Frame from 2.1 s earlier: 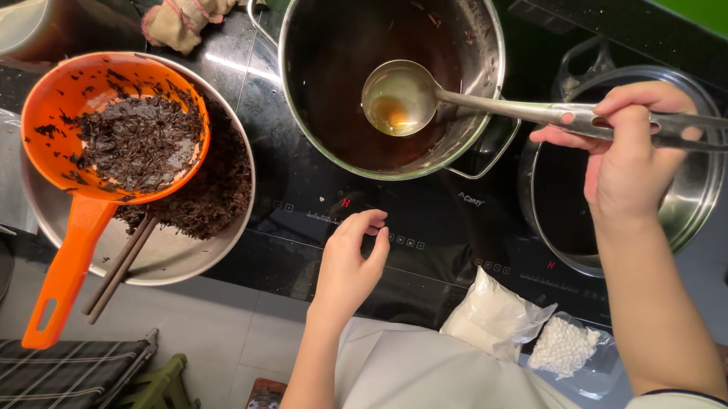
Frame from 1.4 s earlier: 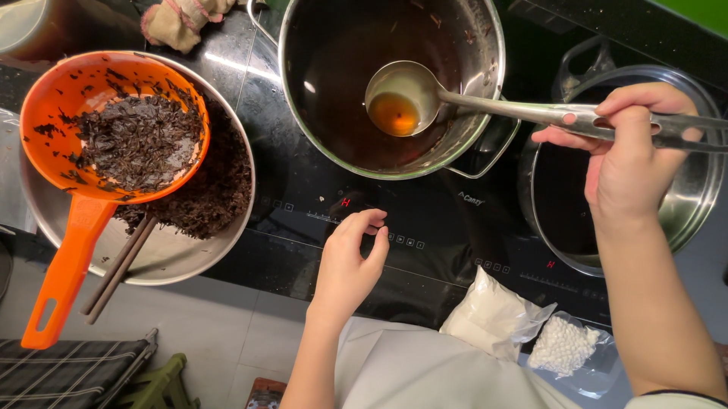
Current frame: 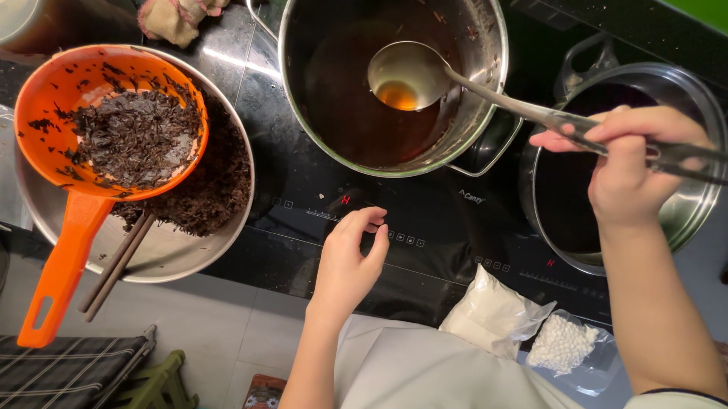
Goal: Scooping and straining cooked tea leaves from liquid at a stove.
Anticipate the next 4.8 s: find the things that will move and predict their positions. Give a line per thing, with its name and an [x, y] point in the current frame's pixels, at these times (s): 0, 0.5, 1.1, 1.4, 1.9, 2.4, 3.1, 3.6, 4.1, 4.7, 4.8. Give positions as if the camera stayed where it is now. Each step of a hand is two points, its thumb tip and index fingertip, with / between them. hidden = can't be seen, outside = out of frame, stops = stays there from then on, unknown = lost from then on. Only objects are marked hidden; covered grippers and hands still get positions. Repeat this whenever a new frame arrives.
steel ladle: [505, 102] [494, 114] [485, 117] [494, 122] [484, 125] [446, 165] [447, 168] [444, 169] stops
left hand: [386, 229]/[383, 213] [384, 229]/[382, 213] [386, 230]/[382, 213] [385, 232]/[381, 214] [370, 246]/[366, 228] [333, 243]/[335, 222] [343, 226]/[346, 207] stops
right hand: [621, 117]/[596, 136] [612, 120]/[598, 129] [593, 120]/[576, 133] [596, 141]/[567, 155] [609, 142]/[599, 126] [524, 205]/[513, 229] [513, 224]/[493, 233] [493, 222]/[485, 228] [491, 220]/[480, 226] stops

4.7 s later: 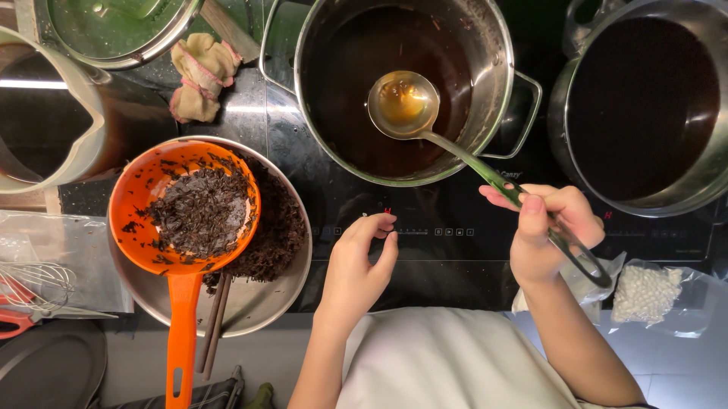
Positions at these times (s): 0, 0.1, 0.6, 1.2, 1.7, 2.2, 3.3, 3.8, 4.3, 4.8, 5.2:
steel ladle: [473, 162] [474, 163] [473, 163] [473, 153] [506, 153] [614, 157] outside [638, 131] [546, 74] [529, 76] [506, 96]
left hand: [395, 237]/[392, 219] [395, 237]/[392, 219] [395, 237]/[393, 219] [395, 239]/[392, 220] [406, 245]/[403, 226] [477, 263]/[475, 244] [574, 269]/[572, 251] [457, 246]/[454, 228] [406, 238]/[403, 219] [401, 234]/[398, 215] [402, 234]/[398, 216]
right hand: [535, 198]/[525, 204] [534, 198]/[524, 204] [530, 195]/[523, 208] [569, 178]/[551, 194] [620, 186]/[602, 194] outside outside outside [713, 79]/[651, 77] [703, 36]/[637, 54] [657, 38]/[600, 81]

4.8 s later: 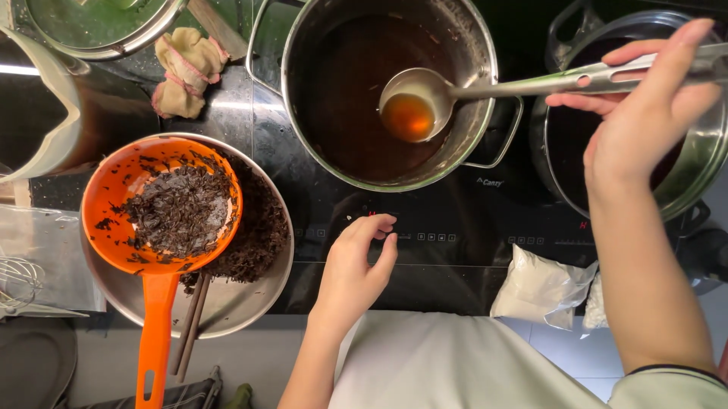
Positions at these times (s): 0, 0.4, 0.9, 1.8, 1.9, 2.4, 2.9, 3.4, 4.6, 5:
steel ladle: [526, 87] [503, 106] [557, 91] [705, 201] [711, 211] [679, 154] [541, 117] [531, 100] [524, 113] [497, 127]
left hand: [395, 238]/[393, 220] [396, 238]/[393, 221] [424, 247]/[422, 229] [559, 274]/[557, 255] [561, 273]/[559, 255] [504, 265]/[500, 247] [406, 241]/[403, 223] [395, 236]/[394, 218] stops
right hand: [695, 57]/[631, 71] [650, 57]/[594, 96] outside/[713, 113] outside outside outside [725, 166]/[662, 134] [685, 89]/[629, 103] [704, 104]/[650, 97] [646, 106]/[595, 121]

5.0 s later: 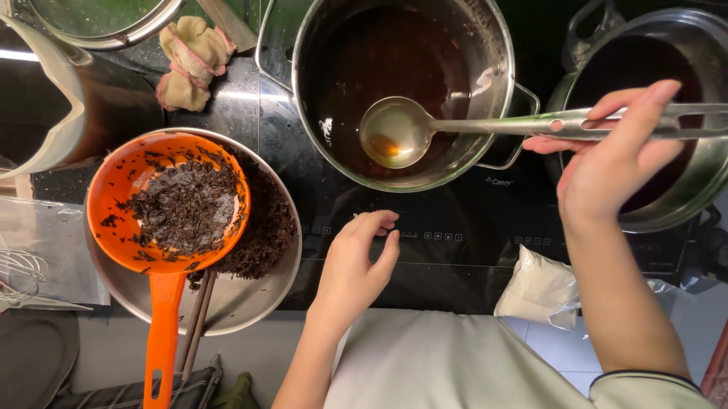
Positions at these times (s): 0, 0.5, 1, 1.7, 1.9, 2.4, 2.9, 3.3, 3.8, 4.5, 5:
steel ladle: [506, 125] [506, 125] [482, 101] [456, 134] [452, 160] [476, 159] [469, 154] [503, 137] [557, 133] [529, 123] [514, 140]
orange plastic strainer: [168, 218] [168, 218] [168, 218] [168, 218] [168, 218] [168, 218] [176, 198] [264, 126] [320, 59] [365, 94] [372, 89]
left hand: [397, 236]/[394, 218] [395, 244]/[393, 224] [298, 296]/[291, 275] [280, 284]/[268, 262] [305, 274]/[296, 252] [210, 296]/[128, 287] [197, 302]/[180, 306] [253, 253]/[244, 251] [297, 163]/[286, 178] [337, 173]/[326, 181] [338, 172]/[332, 174]
right hand: [665, 108]/[608, 121] [669, 117]/[611, 133] [498, 174]/[509, 154] [554, 171]/[527, 182] [545, 183]/[522, 198] [589, 166]/[563, 195] [584, 156]/[561, 186] [627, 151]/[600, 178] [721, 185]/[692, 205] [726, 179]/[666, 206] [606, 239]/[580, 203]

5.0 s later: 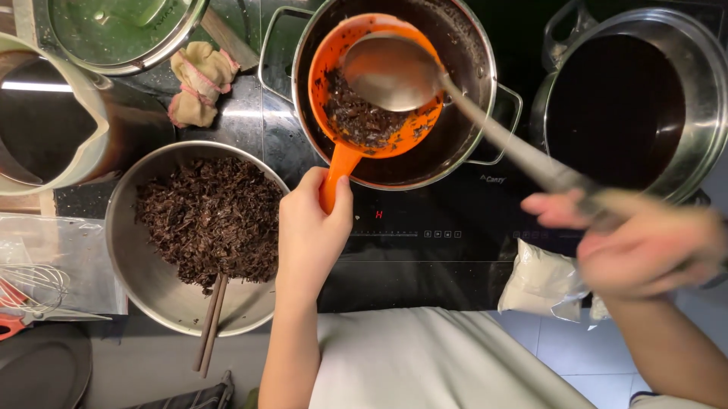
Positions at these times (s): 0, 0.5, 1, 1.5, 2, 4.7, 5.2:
steel ladle: [506, 141] [585, 70] [510, 133] [477, 138] [470, 150] [537, 111] [565, 68]
orange plastic strainer: [371, 100] [350, 93] [365, 86] [359, 83] [360, 84] [392, 102] [382, 99]
left hand: [343, 178]/[336, 181] [316, 186]/[309, 186] [324, 180]/[315, 178] [320, 176]/[313, 176] [322, 176]/[316, 176] [358, 178]/[349, 179] [350, 175]/[342, 175]
right hand: [600, 228]/[573, 196] outside/[713, 151] [560, 194]/[542, 165] [496, 168]/[486, 155] [540, 142]/[524, 173] [698, 188]/[679, 186] outside/[689, 150]

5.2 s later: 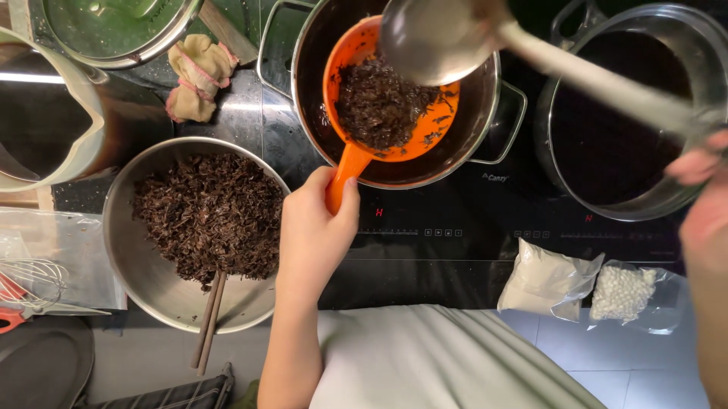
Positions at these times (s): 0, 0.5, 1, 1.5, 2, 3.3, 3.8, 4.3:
steel ladle: [574, 70] [546, 85] [506, 106] [540, 82] [491, 130] [561, 123] [562, 110] [563, 91]
orange plastic strainer: [386, 101] [367, 93] [377, 89] [374, 90] [367, 84] [348, 54] [353, 69] [399, 103]
left hand: [352, 179]/[344, 177] [326, 186]/[321, 180] [332, 185]/[328, 179] [330, 184]/[325, 179] [327, 177]/[323, 171] [320, 154]/[316, 149] [321, 160]/[317, 157] [365, 181]/[359, 177]

